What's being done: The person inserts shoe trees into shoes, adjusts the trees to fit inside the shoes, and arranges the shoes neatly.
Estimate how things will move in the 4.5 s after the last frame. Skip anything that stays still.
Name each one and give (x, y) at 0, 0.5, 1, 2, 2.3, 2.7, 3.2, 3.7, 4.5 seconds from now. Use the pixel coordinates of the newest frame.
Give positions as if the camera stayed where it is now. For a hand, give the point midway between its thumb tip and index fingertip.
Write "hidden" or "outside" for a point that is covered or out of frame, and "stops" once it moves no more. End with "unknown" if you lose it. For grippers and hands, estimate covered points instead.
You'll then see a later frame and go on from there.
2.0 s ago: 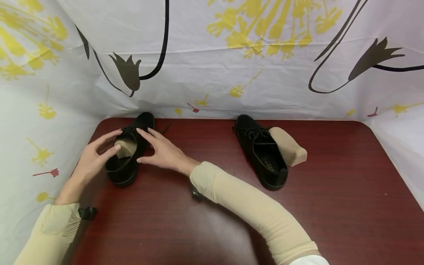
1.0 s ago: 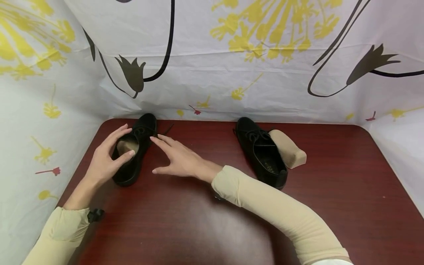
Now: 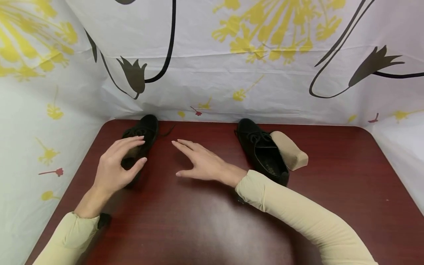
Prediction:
left hand: (148, 149) (157, 153) (170, 157) (192, 159) (195, 158) (203, 153) (207, 151) (216, 148) (228, 146)
right hand: (178, 158) (183, 159) (195, 162) (208, 163) (214, 164) (225, 160) (234, 154) (250, 146) (267, 145)

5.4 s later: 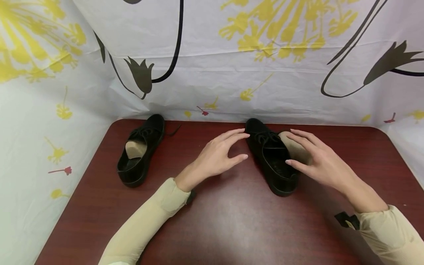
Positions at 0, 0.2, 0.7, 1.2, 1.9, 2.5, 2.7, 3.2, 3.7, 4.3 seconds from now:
beige shoe tree: (295, 149) (295, 149) (295, 149) (295, 149) (295, 149) (301, 147) (302, 147) (302, 146) (303, 145) (308, 147)
left hand: (252, 146) (257, 143) (262, 144) (267, 145) (271, 144) stops
right hand: (291, 149) (297, 149) (301, 150) (306, 155) (306, 159) (306, 158) (306, 157) (308, 156) (311, 156) (317, 156)

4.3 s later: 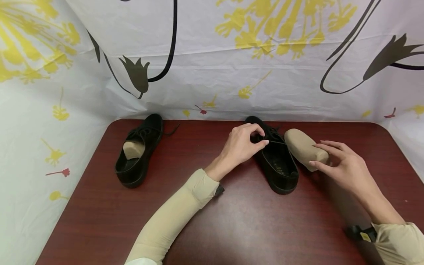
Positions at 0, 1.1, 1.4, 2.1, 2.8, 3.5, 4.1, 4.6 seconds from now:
beige shoe tree: (305, 149) (318, 157) (319, 156) (319, 162) (314, 168) (303, 169) (302, 168) (294, 164)
right hand: (317, 154) (326, 157) (329, 158) (332, 162) (328, 169) (315, 169) (311, 166) (304, 163)

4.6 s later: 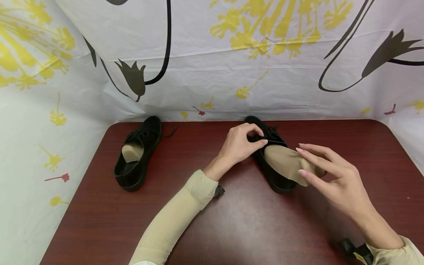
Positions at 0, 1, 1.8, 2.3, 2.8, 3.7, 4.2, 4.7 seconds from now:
beige shoe tree: (292, 163) (288, 161) (284, 158) (284, 158) (281, 157) (276, 155) stops
right hand: (302, 162) (297, 165) (291, 163) (291, 162) (286, 158) (286, 154) stops

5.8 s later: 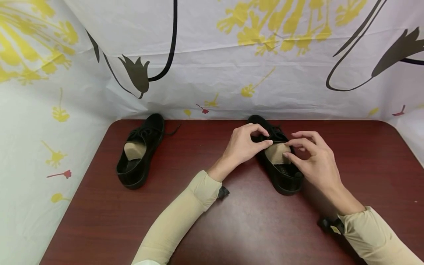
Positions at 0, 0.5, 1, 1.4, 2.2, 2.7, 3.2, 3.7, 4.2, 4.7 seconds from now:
black lace-up shoe: (274, 154) (275, 154) (274, 154) (275, 154) (275, 154) (275, 154) (273, 154) (270, 155) (265, 153) (258, 154)
beige shoe tree: (278, 153) (277, 152) (277, 152) (278, 152) (278, 152) (278, 152) (276, 152) (272, 153) (267, 153) (259, 154)
left hand: (274, 140) (274, 141) (274, 141) (274, 143) (275, 145) (275, 144) (273, 143) (266, 144) (261, 142) (253, 144)
right hand: (291, 150) (288, 143) (288, 143) (293, 141) (292, 142) (291, 142) (290, 143) (287, 146) (283, 148) (275, 148)

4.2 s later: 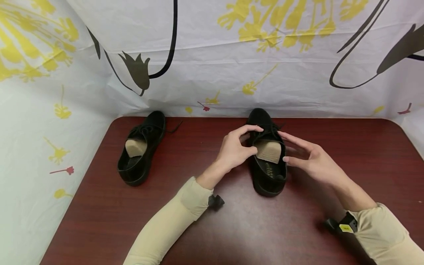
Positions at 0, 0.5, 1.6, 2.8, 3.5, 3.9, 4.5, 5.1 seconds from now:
black lace-up shoe: (266, 152) (259, 153) (243, 153) (213, 149) (199, 149) (192, 149) (184, 149) (178, 150)
beige shoe tree: (268, 151) (260, 153) (243, 152) (213, 148) (199, 148) (192, 148) (184, 149) (178, 150)
left hand: (263, 140) (254, 142) (237, 142) (205, 138) (190, 137) (183, 137) (175, 137) (169, 138)
right hand: (284, 146) (276, 146) (258, 148) (224, 143) (209, 142) (202, 143) (194, 143) (187, 145)

